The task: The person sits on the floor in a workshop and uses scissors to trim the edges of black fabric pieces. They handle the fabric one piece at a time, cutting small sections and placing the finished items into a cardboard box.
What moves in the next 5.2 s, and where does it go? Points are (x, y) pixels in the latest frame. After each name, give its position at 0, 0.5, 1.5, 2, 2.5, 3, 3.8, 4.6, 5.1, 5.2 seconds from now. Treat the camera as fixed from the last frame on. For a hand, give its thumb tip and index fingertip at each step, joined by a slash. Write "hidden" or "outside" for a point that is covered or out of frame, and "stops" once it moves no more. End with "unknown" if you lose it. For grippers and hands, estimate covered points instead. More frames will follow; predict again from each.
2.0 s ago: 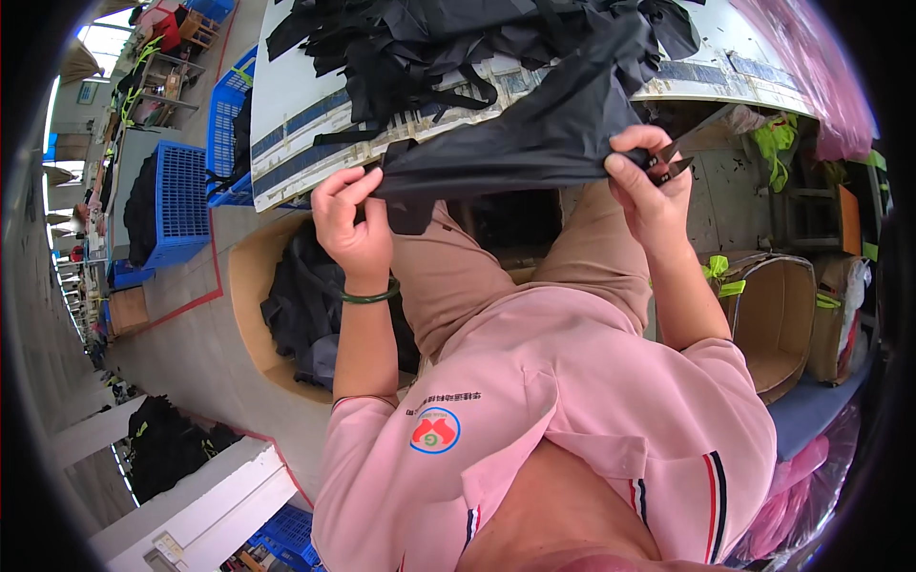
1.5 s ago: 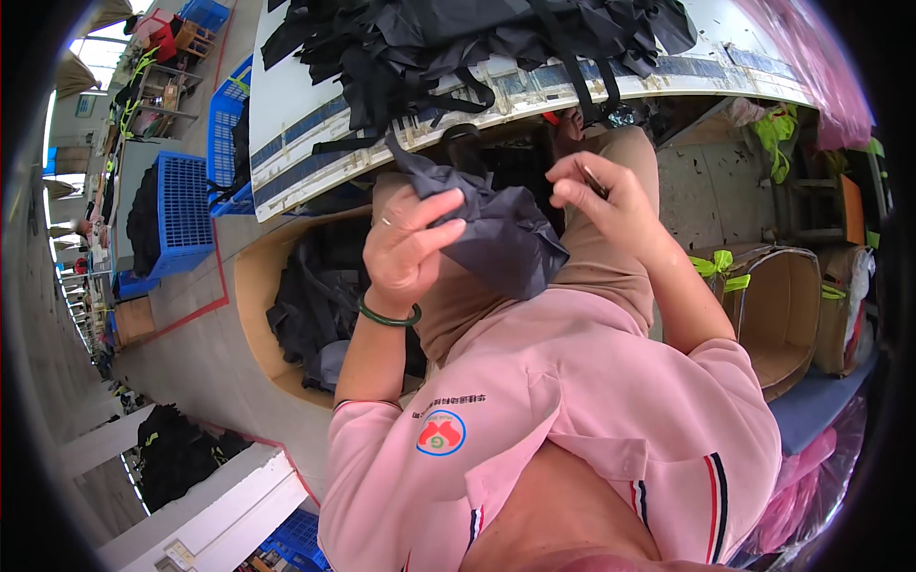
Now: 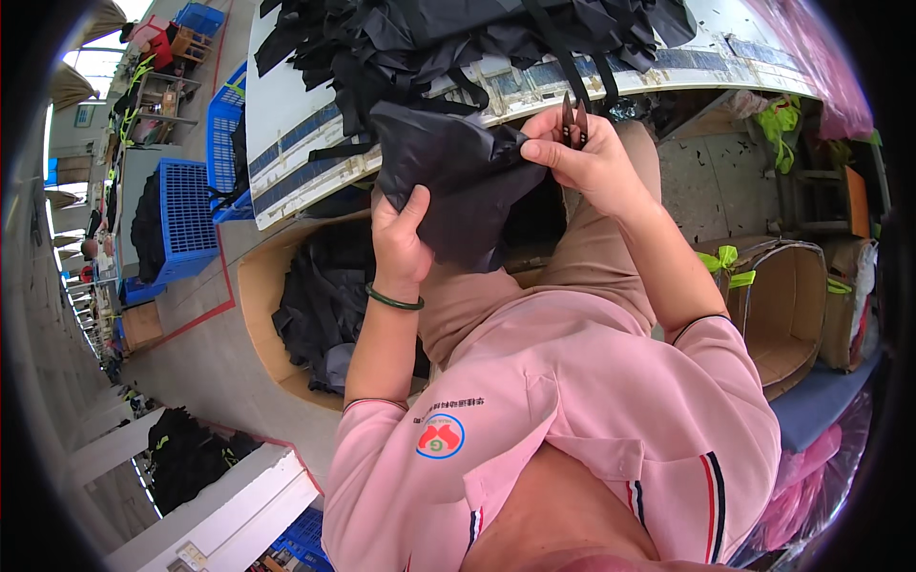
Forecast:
thread snips: (574, 123) (572, 130) (564, 125) (538, 106) (546, 146) (569, 178) (565, 159) (545, 147) (538, 150) (555, 133)
black fabric piece with strap: (458, 179) (461, 190) (486, 245) (473, 251) (466, 250) (497, 230) (522, 224) (517, 204) (525, 215) (523, 206)
left hand: (424, 185)/(430, 157) (423, 173)/(427, 145) (496, 186)/(487, 168) (476, 190)/(460, 163) (489, 220)/(467, 197) (515, 225)/(509, 205) (534, 192)/(532, 163) (492, 194)/(491, 175) (501, 214)/(502, 195) (505, 210)/(501, 197)
right hand: (525, 150)/(529, 142) (521, 154)/(531, 153) (530, 137)/(531, 132) (502, 122)/(506, 119) (501, 165)/(508, 159) (538, 200)/(531, 174) (521, 187)/(528, 179) (511, 169)/(509, 172) (513, 176)/(508, 169) (517, 168)/(514, 153)

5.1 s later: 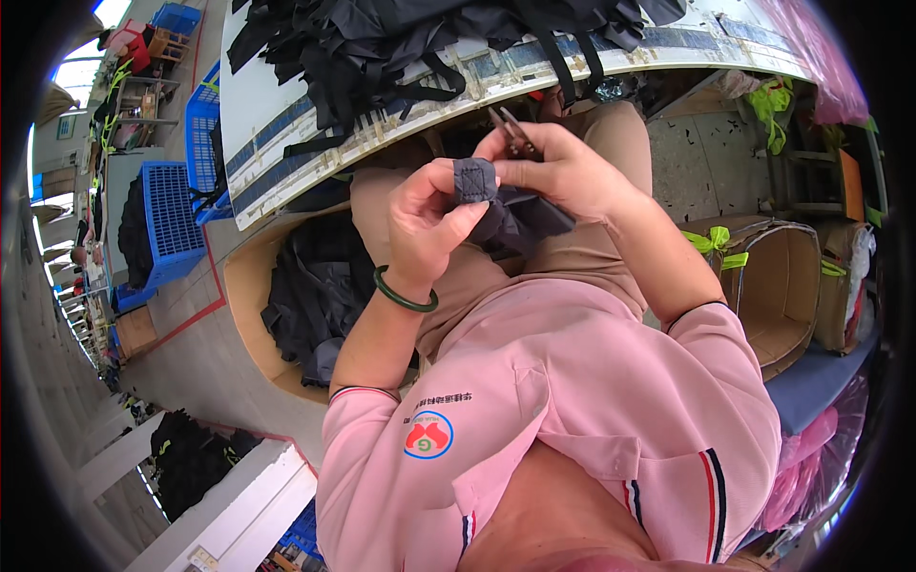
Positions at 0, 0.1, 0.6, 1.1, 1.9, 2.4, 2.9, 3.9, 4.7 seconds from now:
thread snips: (515, 137) (534, 119) (506, 184) (491, 192) (498, 190) (506, 196) (512, 203) (518, 237) (514, 249)
black fabric piece with strap: (504, 207) (501, 197) (465, 159) (473, 169) (485, 176) (478, 192) (490, 219) (479, 267) (478, 284)
left hand: (478, 207)/(479, 188) (482, 203)/(477, 189) (451, 178)/(442, 161) (469, 191)/(460, 179) (479, 202)/(470, 192) (469, 214)/(468, 191) (475, 233)/(481, 209) (456, 265)/(474, 256) (466, 282)/(478, 272)
right hand: (489, 166)/(484, 159) (493, 159)/(490, 141) (494, 215)/(505, 215) (474, 221)/(493, 219) (481, 217)/(509, 220) (495, 229)/(523, 230) (507, 238)/(541, 213) (523, 275)/(540, 238) (523, 278)/(538, 249)

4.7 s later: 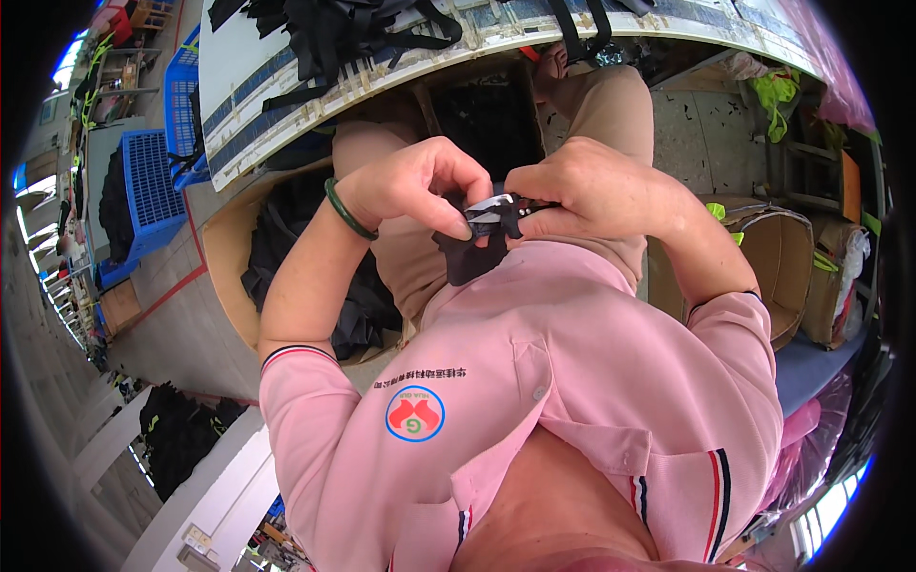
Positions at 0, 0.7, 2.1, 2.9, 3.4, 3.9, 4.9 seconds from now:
thread snips: (512, 204) (530, 153) (530, 133) (516, 107) (542, 155) (522, 155) (605, 61)
black fabric piece with strap: (477, 239) (495, 157) (509, 147) (327, 284) hidden hidden hidden
left hand: (459, 239)/(472, 228) (473, 149)/(481, 129) (489, 153)/(493, 134) (336, 135)/(331, 122) outside outside (428, 97)/(429, 83)
right hand: (522, 237)/(539, 206) (520, 184)/(551, 166) (518, 160)/(557, 151) (505, 129)/(522, 111) (532, 171)/(545, 157) (517, 172)/(530, 156) (582, 56)/(574, 64)

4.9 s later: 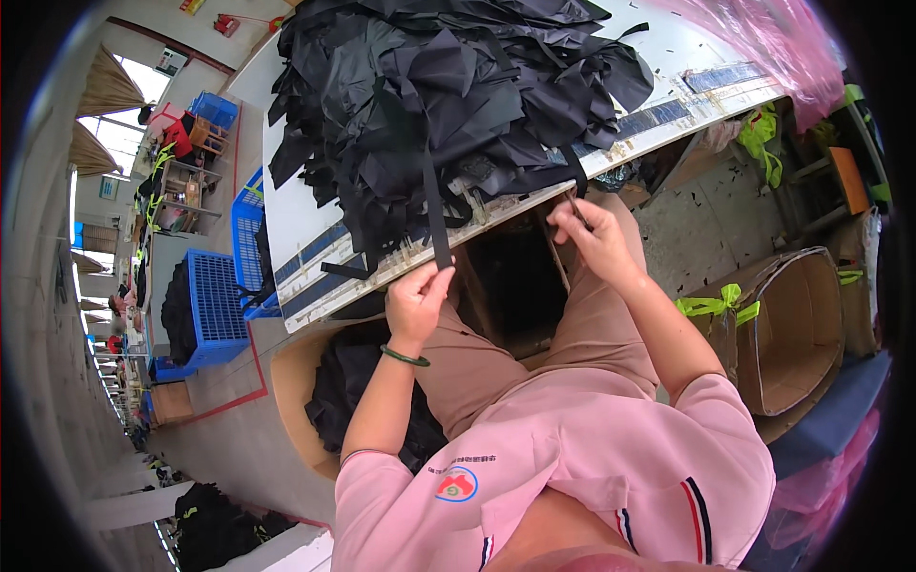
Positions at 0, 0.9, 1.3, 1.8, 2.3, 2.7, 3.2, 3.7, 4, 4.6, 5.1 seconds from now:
thread snips: (578, 213) (526, 292) (624, 151) (482, 241) (518, 239) (535, 178) (518, 205) (500, 238) (509, 238) (502, 267) (504, 269)
black fabric piece with strap: (447, 107) (495, 313) (497, 269) (482, 307) (456, 274) (460, 263) (454, 284) (484, 295) (490, 301) (478, 305) (515, 332)
left hand: (452, 273)/(451, 261) (482, 326)/(432, 258) (440, 329)/(442, 305) (494, 321)/(476, 277) (444, 264)/(439, 244) (388, 281)/(388, 259) (379, 296)/(376, 278) (469, 289)/(451, 265) (480, 297)/(465, 279) (457, 322)/(449, 309) (509, 292)/(513, 273)
right hand: (559, 215)/(556, 223) (508, 295)/(477, 287) (562, 169)/(546, 151) (456, 263)/(429, 255) (489, 270)/(503, 261) (503, 205)/(515, 213) (491, 238)/(512, 242) (480, 271)/(495, 267) (482, 269)/(493, 268) (491, 298)/(490, 282) (474, 304)/(483, 295)

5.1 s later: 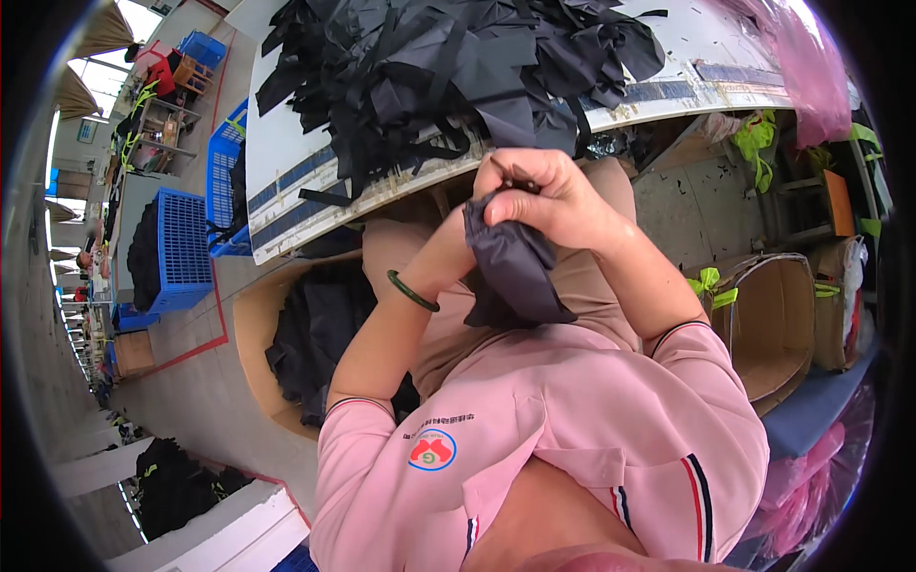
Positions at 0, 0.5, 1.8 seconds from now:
thread snips: (517, 180) (506, 166) (498, 213)
black fabric piece with strap: (508, 265) (500, 228) (470, 204)
left hand: (510, 216)/(513, 200) (484, 223)/(478, 202) (463, 214)/(451, 204)
right hand: (481, 213)/(490, 207) (483, 194)/(488, 187) (494, 235)/(504, 250)

